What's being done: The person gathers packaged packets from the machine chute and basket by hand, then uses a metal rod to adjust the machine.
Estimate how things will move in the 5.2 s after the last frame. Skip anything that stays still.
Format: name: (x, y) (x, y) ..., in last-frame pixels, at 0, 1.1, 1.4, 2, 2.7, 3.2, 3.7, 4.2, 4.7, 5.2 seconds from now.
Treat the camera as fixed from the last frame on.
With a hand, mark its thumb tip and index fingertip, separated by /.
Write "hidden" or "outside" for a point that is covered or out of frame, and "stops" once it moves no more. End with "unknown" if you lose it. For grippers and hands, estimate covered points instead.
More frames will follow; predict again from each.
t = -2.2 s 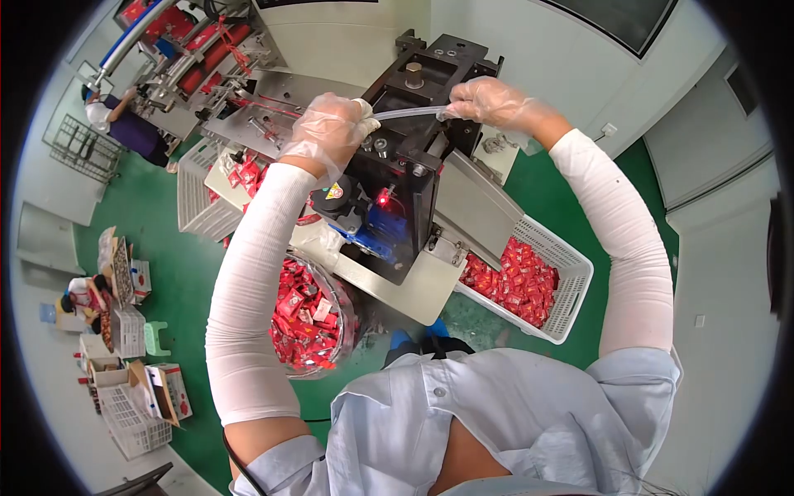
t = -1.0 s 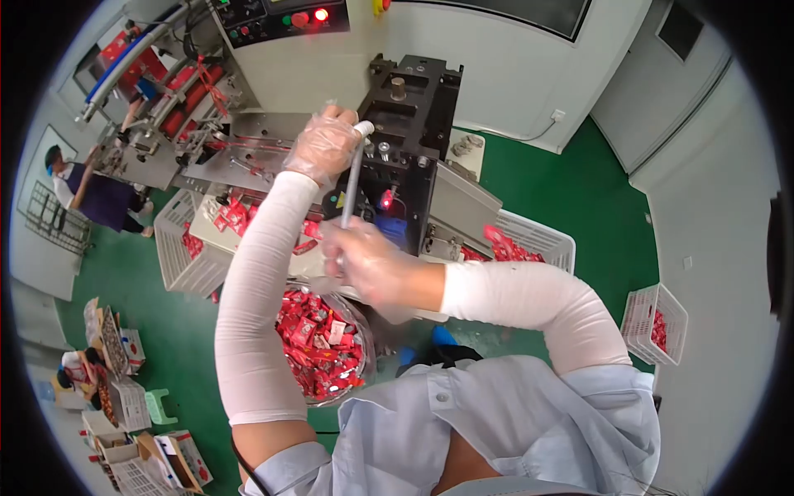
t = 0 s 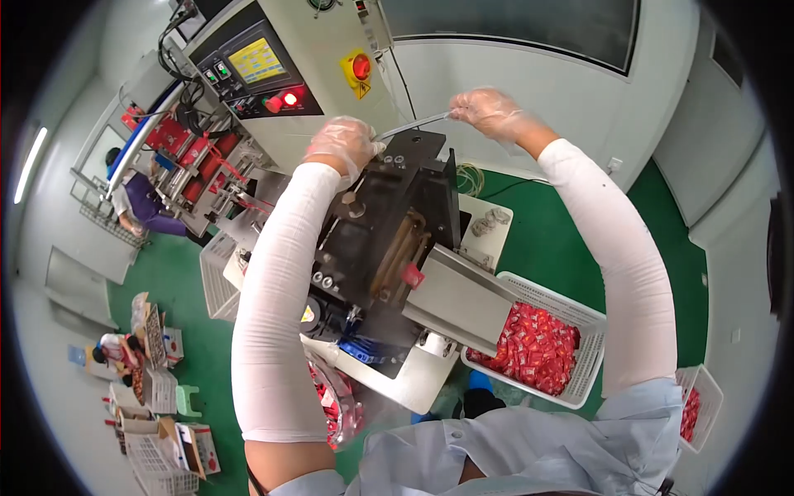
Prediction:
L-shaped metal hex wrench: (416, 123) (418, 128) (431, 157) (412, 187) (330, 369) (322, 420) (278, 309) (317, 332) (339, 265) (346, 247)
left hand: (382, 146)/(366, 141) (390, 146)/(375, 148) (386, 152)/(378, 148) (349, 150)/(350, 136) (293, 364)/(307, 354) (305, 400)/(311, 400) (279, 319)/(275, 305) (293, 318)/(310, 311) (309, 277)/(308, 265) (316, 263)/(310, 252)
right hand: (453, 112)/(458, 111) (447, 118)/(453, 121) (460, 183)/(471, 170) (410, 207)/(422, 218) (363, 408)/(369, 408) (345, 455)/(347, 448) (364, 437)/(362, 433) (349, 370)/(353, 352) (380, 263)/(388, 256) (381, 245)/(398, 234)

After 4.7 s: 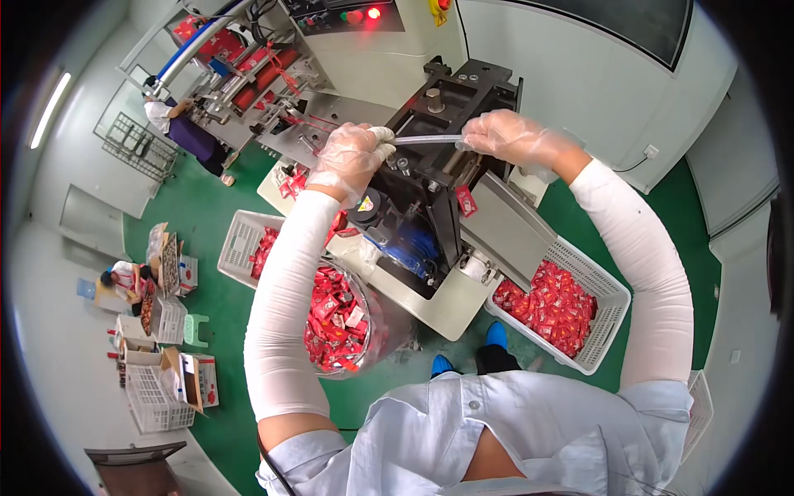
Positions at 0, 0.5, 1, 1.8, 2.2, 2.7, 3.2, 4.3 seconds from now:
L-shaped metal hex wrench: (424, 139) (429, 130) (431, 175) (502, 56) (488, 56) (484, 57) (486, 55) (501, 69)
left hand: (391, 147)/(390, 139) (395, 142)/(388, 135) (382, 153)/(390, 142) (475, 63)/(462, 57) (467, 64)/(452, 59) (470, 67)/(455, 64) (469, 66)/(453, 66) (463, 69)/(451, 66)
right hand: (468, 139)/(471, 140) (466, 128)/(478, 127) (457, 221)/(469, 212) (539, 56)/(536, 55) (520, 55)/(517, 54) (512, 52)/(508, 48) (513, 54)/(509, 51) (538, 79)/(543, 81)

